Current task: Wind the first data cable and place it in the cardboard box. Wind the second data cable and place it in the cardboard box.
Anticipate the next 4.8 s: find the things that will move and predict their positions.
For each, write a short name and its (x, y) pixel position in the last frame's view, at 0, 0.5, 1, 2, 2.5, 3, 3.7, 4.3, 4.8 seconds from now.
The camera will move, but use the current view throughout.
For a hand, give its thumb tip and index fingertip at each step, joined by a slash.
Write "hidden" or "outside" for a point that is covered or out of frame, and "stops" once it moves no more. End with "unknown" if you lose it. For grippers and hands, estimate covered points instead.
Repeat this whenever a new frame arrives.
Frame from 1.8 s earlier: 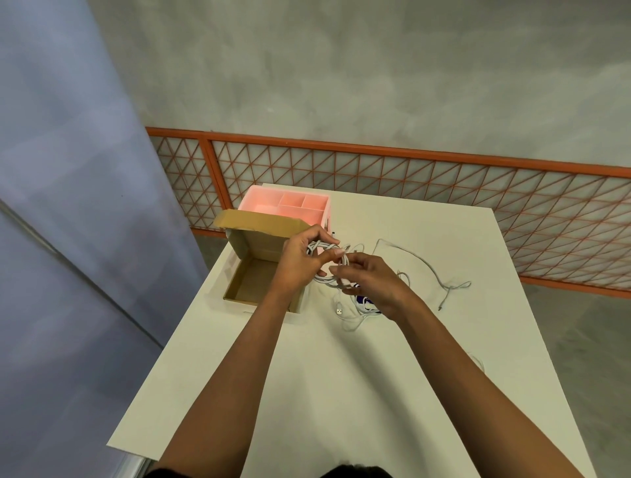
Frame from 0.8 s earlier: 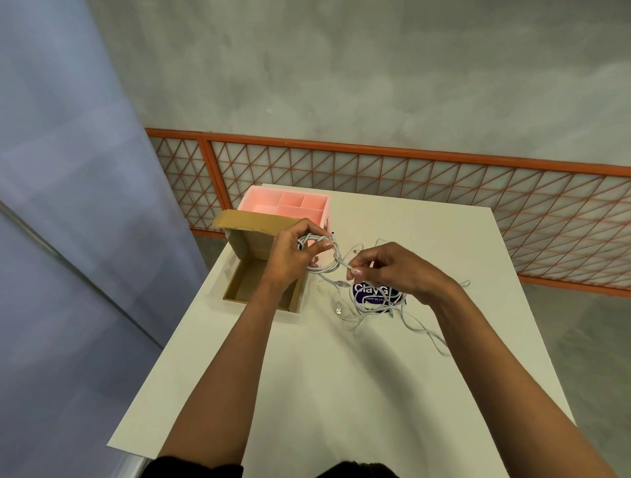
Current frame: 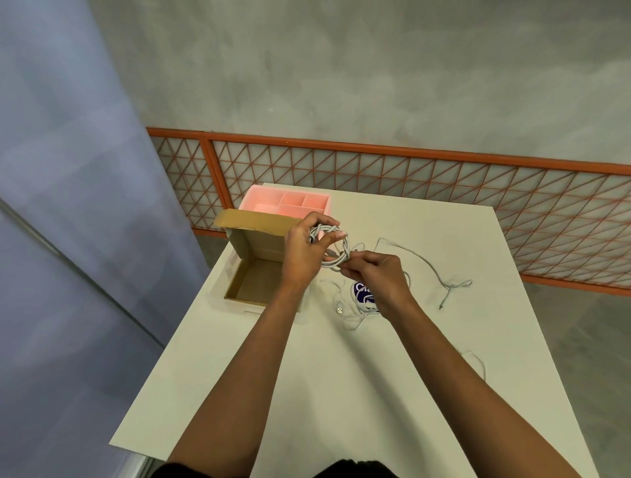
white data cable: (330, 246) (340, 243) (343, 243) (341, 259) (334, 256) (308, 292) (253, 282) (251, 289) (253, 290)
left hand: (343, 232)/(336, 225) (335, 237)/(328, 220) (334, 237)/(342, 238) (326, 250)/(337, 256) (319, 247)/(331, 255) (295, 280)/(306, 284) (234, 300)/(220, 280) (226, 297)/(215, 280) (287, 289)/(293, 286)
right hand: (346, 264)/(342, 259) (353, 249)/(352, 251) (357, 247)/(357, 249) (344, 259)/(350, 248) (356, 255)/(350, 253) (326, 294)/(324, 297) (262, 281)/(265, 288) (266, 290)/(280, 288) (320, 290)/(319, 294)

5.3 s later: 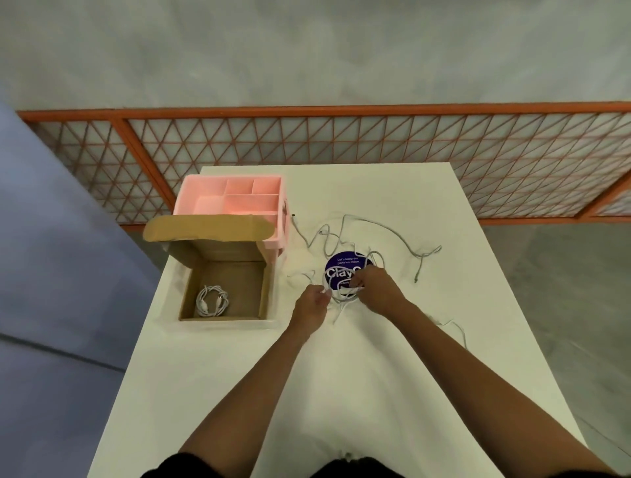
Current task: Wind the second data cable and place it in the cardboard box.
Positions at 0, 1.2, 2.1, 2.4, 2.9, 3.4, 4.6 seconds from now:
white data cable: (347, 283) (351, 272) (359, 264) (354, 265) (352, 260) (351, 261) (351, 281)
left hand: (329, 292)/(325, 292) (336, 242)/(350, 247) (373, 255)/(374, 263) (355, 249)/(367, 262) (328, 216)/(349, 225) (306, 205)/(338, 205) (337, 251)/(368, 247)
right hand: (363, 291)/(352, 285) (386, 243)/(383, 231) (369, 208)/(349, 212) (363, 211)/(348, 219) (354, 220)/(352, 224) (353, 230)/(348, 248) (350, 195)/(351, 202)

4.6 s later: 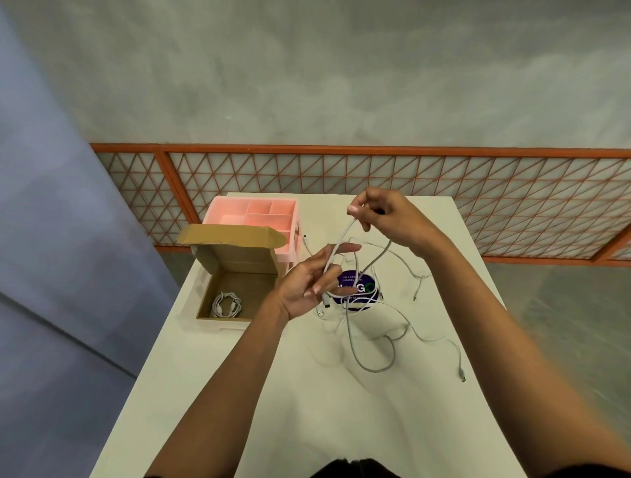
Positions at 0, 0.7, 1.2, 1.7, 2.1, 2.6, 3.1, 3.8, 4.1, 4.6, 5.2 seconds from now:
white data cable: (350, 286) (355, 285) (344, 275) (326, 262) (342, 270) (348, 267) (349, 266) (350, 272) (348, 274) (342, 251) (332, 258)
left hand: (337, 254)/(363, 251) (329, 244)/(337, 254) (326, 232)/(344, 224) (322, 229)/(326, 216) (344, 256)/(363, 252) (338, 241)/(347, 247) (337, 241)/(337, 252) (343, 246)/(345, 258) (339, 251)/(357, 260) (328, 228)/(345, 229) (334, 237)/(333, 222)
right hand: (348, 206)/(349, 213) (366, 214)/(362, 219) (349, 269)/(340, 282) (336, 280)/(343, 302) (352, 226)/(359, 229) (349, 250)/(346, 262) (352, 248)/(353, 263) (349, 252)/(350, 258) (363, 236)/(360, 241) (367, 240)/(359, 255) (341, 288)/(342, 304)

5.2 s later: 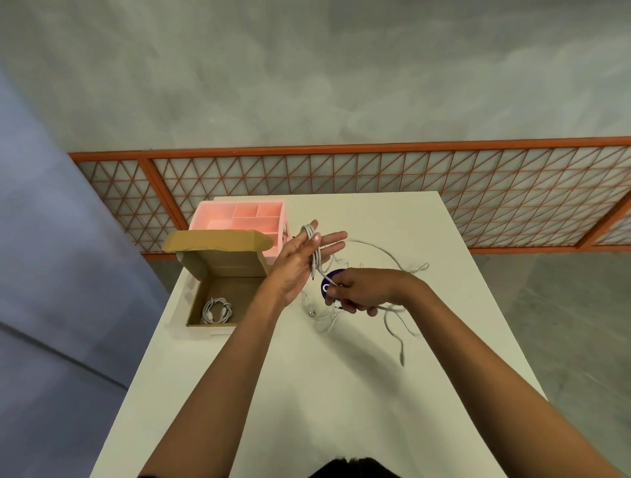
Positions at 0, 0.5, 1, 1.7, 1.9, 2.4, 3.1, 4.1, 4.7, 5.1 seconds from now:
white data cable: (318, 258) (336, 269) (343, 268) (338, 265) (339, 265) (335, 257) (332, 250) (349, 263) (335, 254) (332, 253)
left hand: (319, 237)/(318, 222) (338, 256)/(350, 256) (340, 251)/(363, 258) (328, 246)/(335, 255) (327, 244)/(328, 255) (314, 234)/(320, 255) (306, 226)/(303, 249) (334, 240)/(319, 265) (316, 232)/(306, 256) (314, 229)/(308, 253)
right hand: (328, 288)/(330, 303) (345, 222)/(344, 229) (353, 222)/(348, 228) (346, 266)/(331, 263) (343, 258)/(332, 261) (338, 231)/(341, 250) (350, 278)/(351, 287) (342, 247)/(339, 247) (330, 266)/(331, 259) (333, 268)/(346, 266)

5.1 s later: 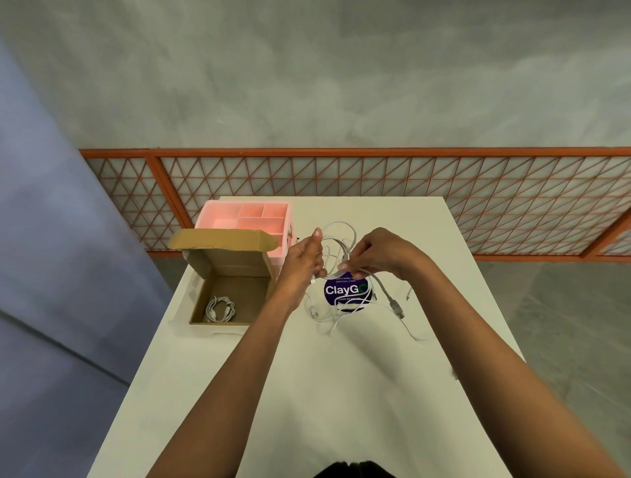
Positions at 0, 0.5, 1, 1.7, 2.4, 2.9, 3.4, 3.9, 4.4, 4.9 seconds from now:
white data cable: (337, 255) (328, 257) (329, 264) (331, 266) (338, 272) (334, 273) (317, 259) (329, 262) stops
left hand: (320, 231)/(314, 255) (313, 236)/(316, 256) (316, 244)/(316, 264) (321, 243)/(328, 259) (320, 256)/(321, 276) (338, 255)/(339, 254) (316, 239)/(320, 241) (331, 245)/(334, 249) stops
right hand: (338, 270)/(351, 268) (355, 254)/(336, 247) (354, 217)/(354, 229) (342, 266)/(330, 266) (358, 237)/(346, 242) (363, 231)/(352, 238) (373, 241)/(361, 241) (371, 225)/(361, 226) (350, 257)/(342, 259) (335, 271)/(335, 271)

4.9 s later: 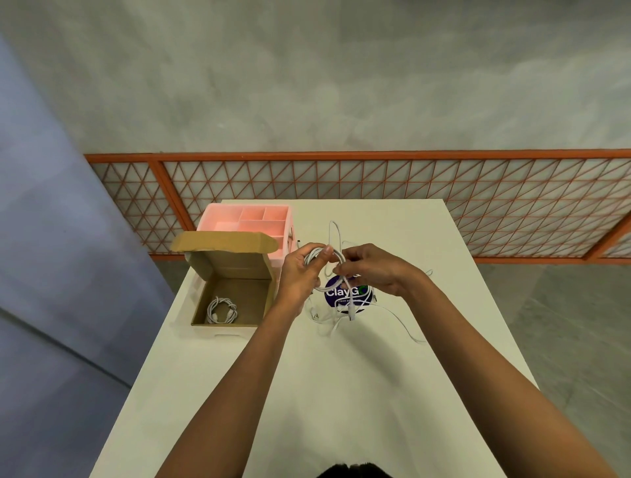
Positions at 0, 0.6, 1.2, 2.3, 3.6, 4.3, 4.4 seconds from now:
white data cable: (327, 268) (314, 263) (306, 262) (321, 263) (323, 265) (320, 260) (318, 260)
left hand: (329, 246)/(332, 250) (315, 242)/(317, 243) (309, 240)/(309, 244) (318, 247)/(317, 256) (328, 246)/(330, 243) (325, 241)/(323, 240) (321, 241)/(321, 240)
right hand: (334, 272)/(335, 272) (353, 282)/(333, 281) (349, 270)/(339, 278) (386, 222)/(377, 220) (350, 248)/(347, 243) (323, 263)/(321, 257) (325, 267)/(326, 256)

